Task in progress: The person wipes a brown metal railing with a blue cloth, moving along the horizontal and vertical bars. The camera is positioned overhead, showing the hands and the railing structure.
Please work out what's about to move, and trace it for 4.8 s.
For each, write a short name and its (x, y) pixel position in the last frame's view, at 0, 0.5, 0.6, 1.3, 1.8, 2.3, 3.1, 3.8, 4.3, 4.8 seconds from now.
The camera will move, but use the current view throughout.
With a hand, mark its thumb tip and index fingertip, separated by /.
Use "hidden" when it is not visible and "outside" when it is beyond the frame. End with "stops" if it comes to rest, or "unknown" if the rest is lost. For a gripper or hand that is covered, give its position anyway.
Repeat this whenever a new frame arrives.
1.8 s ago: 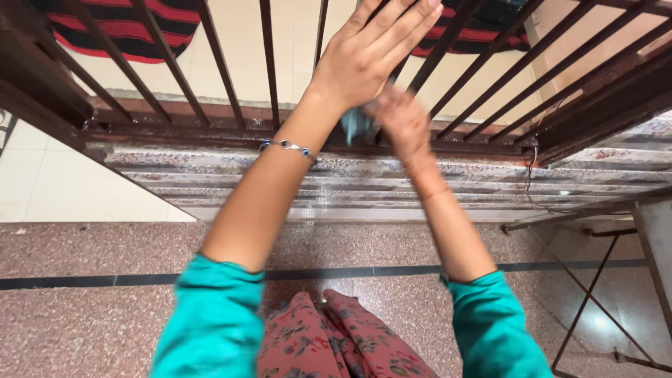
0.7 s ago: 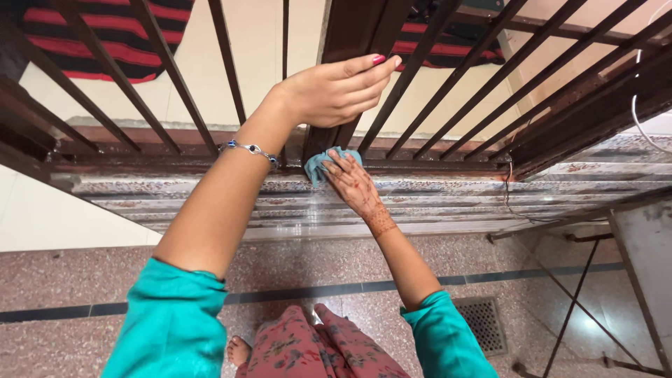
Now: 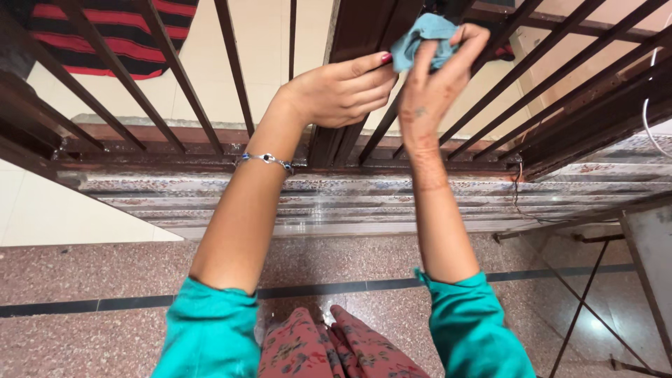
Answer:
blue cloth: (424, 42) (379, 122) (368, 134) (420, 13) (372, 108) (416, 149) (401, 141) (424, 103) (451, 120) (492, 52)
left hand: (368, 101)/(386, 76) (366, 98)/(381, 74) (366, 97)/(381, 73) (362, 98)/(377, 75) (361, 99)/(377, 74) (372, 97)/(390, 78) (432, 84)/(425, 58) (420, 79)/(418, 62) (424, 84)/(441, 66) (450, 78)/(447, 62)
right hand: (433, 41)/(450, 42) (378, 122)/(399, 100) (369, 136)/(389, 114) (429, 19)/(428, 0) (377, 102)/(377, 91) (429, 143)/(429, 123) (404, 132)/(399, 128) (432, 93)/(419, 94) (462, 111)/(459, 102) (499, 45)/(485, 48)

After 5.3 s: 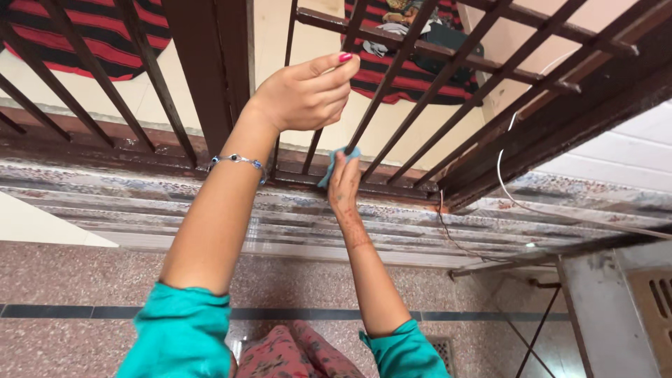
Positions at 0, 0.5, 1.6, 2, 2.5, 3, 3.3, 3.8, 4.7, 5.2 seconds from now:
blue cloth: (338, 163) (390, 81) (418, 128) (419, 84) (361, 168) (416, 91) (394, 118) (364, 179) (377, 170) (437, 88)
left hand: (343, 97)/(339, 83) (347, 96)/(344, 84) (360, 114)/(371, 88) (366, 103)/(371, 78) (368, 104)/(372, 79) (372, 109)/(376, 82) (374, 103)/(373, 80) (377, 105)/(372, 81) (360, 94)/(345, 73) (358, 95)/(345, 73)
right hand: (342, 153)/(341, 152) (390, 68)/(395, 58) (408, 130)/(420, 117) (427, 71)/(414, 81) (358, 158)/(362, 159) (422, 78)/(427, 73) (398, 107)/(395, 108) (372, 172)/(375, 160) (387, 153)/(383, 152) (448, 79)/(433, 74)

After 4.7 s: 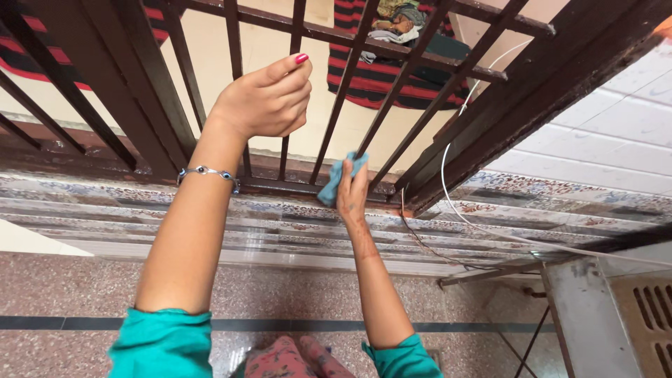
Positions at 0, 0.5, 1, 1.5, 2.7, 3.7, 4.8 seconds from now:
blue cloth: (340, 176) (386, 96) (341, 168) (336, 191) (352, 179) (356, 176) (446, 115)
left hand: (308, 102)/(291, 81) (305, 103)/(291, 81) (305, 113)/(301, 91) (335, 138)/(331, 94) (323, 119)/(315, 99) (321, 119)/(312, 103) (320, 119)/(305, 108)
right hand: (348, 160)/(347, 158) (393, 87)/(383, 82) (350, 151)/(352, 148) (338, 187)/(346, 176) (352, 175)/(365, 167) (362, 167)/(365, 162) (442, 113)/(447, 95)

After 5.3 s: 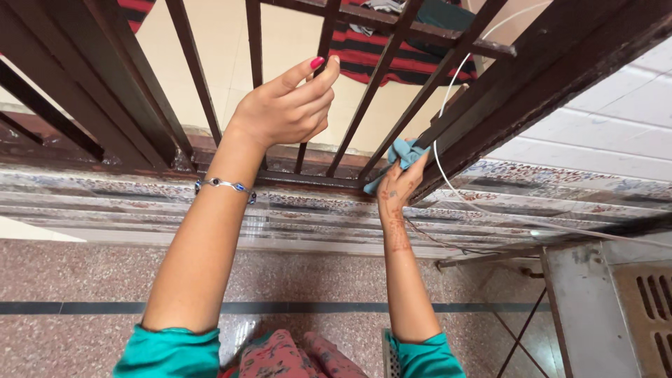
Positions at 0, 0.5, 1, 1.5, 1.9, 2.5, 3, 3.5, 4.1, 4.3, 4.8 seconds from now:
blue cloth: (401, 159) (397, 192) (392, 178) (384, 186) (371, 164) (356, 175) (351, 174) (331, 179) (325, 174) (296, 177) (300, 182)
left hand: (329, 104)/(315, 87) (326, 96)/(307, 86) (321, 92)/(305, 81) (318, 96)/(304, 77) (312, 92)/(301, 76) (308, 88)/(304, 71) (302, 93)/(301, 70) (305, 97)/(309, 70) (302, 102)/(305, 75) (304, 101)/(308, 73) (308, 99)/(313, 74)
right hand: (403, 156)/(415, 140) (398, 197)/(414, 184) (382, 195)/(395, 178) (390, 203)/(389, 186) (387, 179)/(392, 153) (360, 182)/(367, 163) (359, 190)/(360, 168) (328, 191)/(326, 155) (323, 184)/(325, 168) (286, 186)/(293, 159) (299, 190)/(299, 153)

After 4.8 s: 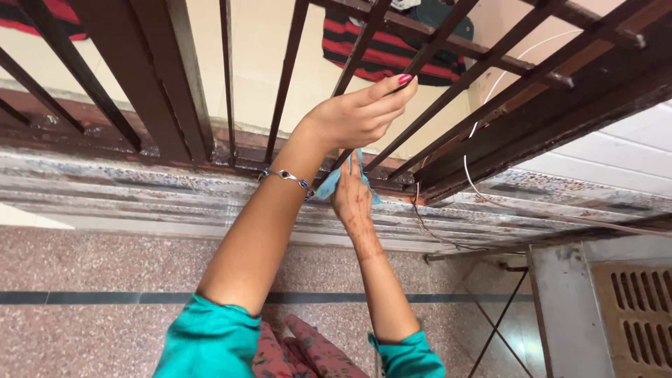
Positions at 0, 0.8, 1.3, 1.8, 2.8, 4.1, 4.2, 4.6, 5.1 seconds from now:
blue cloth: (344, 181) (334, 182) (334, 176) (275, 157) (251, 173) (393, 171) (392, 176) (391, 168) (298, 164)
left hand: (387, 111)/(395, 87) (384, 109)/(395, 87) (382, 111)/(395, 86) (386, 109)/(400, 85) (383, 132)/(389, 99) (377, 112)/(377, 97) (377, 112)/(377, 98) (374, 109)/(374, 95) (377, 116)/(382, 94)
right hand: (343, 189)/(345, 153) (291, 199)/(294, 187) (317, 191)/(314, 168) (261, 194)/(268, 176) (262, 207)/(270, 181) (376, 201)/(383, 176) (374, 207)/(386, 180) (365, 198)/(382, 169) (270, 197)/(284, 169)

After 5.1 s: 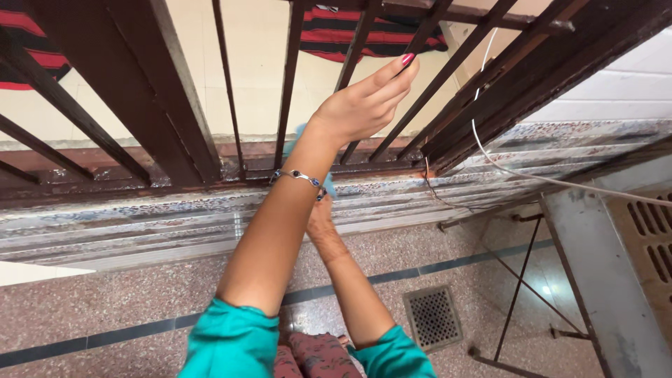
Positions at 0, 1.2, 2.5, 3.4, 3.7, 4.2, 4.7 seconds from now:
blue cloth: (312, 160) (291, 154) (283, 171) (236, 171) (201, 105) (201, 127) (212, 183)
left hand: (388, 92)/(388, 69) (384, 101)/(386, 74) (232, 93)/(268, 72) (210, 113)/(234, 90) (113, 121)/(135, 90) (84, 120)/(101, 92) (85, 123)/(104, 91)
right hand: (292, 198)/(300, 167) (287, 213)/(289, 204) (262, 201)/(259, 167) (238, 188)/(231, 167) (215, 134)/(214, 106) (203, 143)/(191, 136) (223, 198)/(205, 186)

